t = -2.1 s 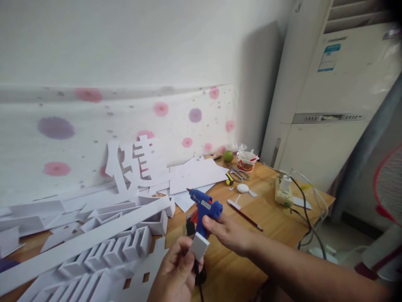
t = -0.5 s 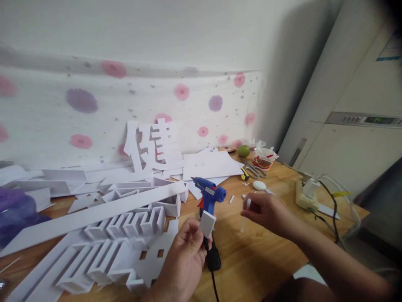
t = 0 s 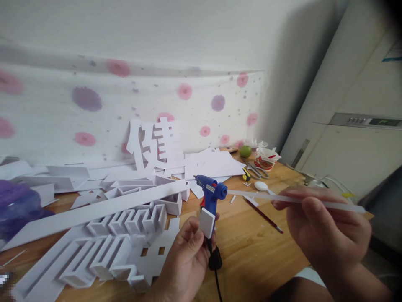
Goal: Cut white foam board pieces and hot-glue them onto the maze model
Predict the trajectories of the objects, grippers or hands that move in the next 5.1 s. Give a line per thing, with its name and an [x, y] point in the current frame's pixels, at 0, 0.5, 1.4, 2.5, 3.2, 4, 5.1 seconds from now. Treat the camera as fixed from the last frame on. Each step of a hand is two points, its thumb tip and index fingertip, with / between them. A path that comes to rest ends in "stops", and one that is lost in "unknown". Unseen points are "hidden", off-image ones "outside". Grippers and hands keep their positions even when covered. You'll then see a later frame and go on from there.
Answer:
blue hot glue gun: [210, 192] [205, 193] [199, 212] [203, 222] [206, 221] [251, 204] [236, 228]
translucent glue stick: [295, 200] [278, 198] [252, 197] [253, 208] [277, 210] [309, 213] [272, 220]
rectangular white foam board piece: [207, 222] [217, 234] [248, 287] outside outside [203, 250] [170, 226]
left hand: [205, 232]/[203, 229] [205, 240]/[206, 247] [232, 272]/[244, 280] [239, 299]/outside [243, 298]/outside [192, 245]/[192, 250] [161, 225]/[160, 230]
right hand: [301, 203]/[292, 197] [281, 201]/[276, 193] [259, 198]/[256, 193] [243, 204]/[255, 220] unknown

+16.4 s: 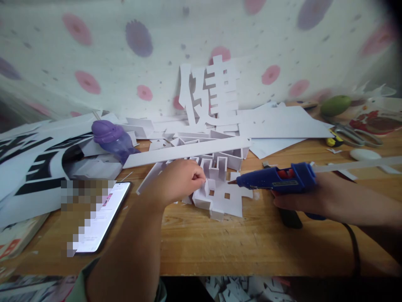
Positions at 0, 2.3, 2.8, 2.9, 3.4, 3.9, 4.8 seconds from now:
blue hot glue gun: [283, 180] hidden hidden hidden [260, 178] [250, 178] [250, 176]
translucent glue stick: [358, 164] hidden hidden hidden [335, 168] [313, 168] [323, 160]
left hand: [202, 179]/[204, 188] [205, 186]/[203, 187] [200, 169]/[199, 174] [199, 166]/[198, 171] [199, 175]/[200, 182] [196, 179]/[199, 188] [200, 180]/[203, 187]

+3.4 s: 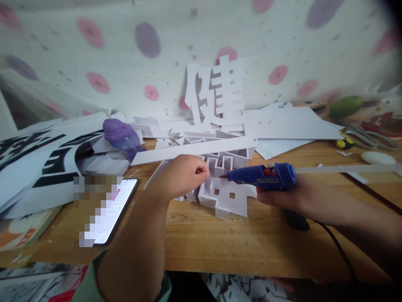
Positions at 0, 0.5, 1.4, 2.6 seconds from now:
blue hot glue gun: [267, 178] [256, 177] [256, 175] [288, 169]
translucent glue stick: [345, 169] [322, 168] [334, 160] [372, 158]
right hand: [258, 194]/[258, 193] [245, 194]/[247, 189] [249, 193]/[251, 191] [272, 188]/[276, 190]

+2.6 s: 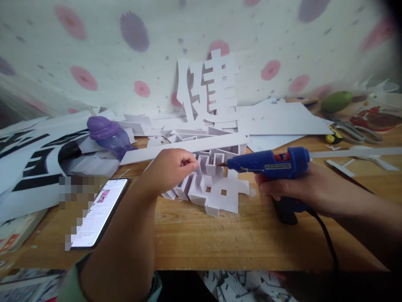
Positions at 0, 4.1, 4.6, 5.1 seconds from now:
blue hot glue gun: [275, 165] [319, 171] [301, 176] [301, 176]
translucent glue stick: [353, 153] [339, 225] [313, 227] [313, 227]
small narrow white foam strip: [340, 168] [340, 168] [340, 168] [331, 162]
right hand: [259, 185]/[264, 187] [334, 183]/[320, 168] [376, 164]/[360, 160] [336, 165]/[340, 167]

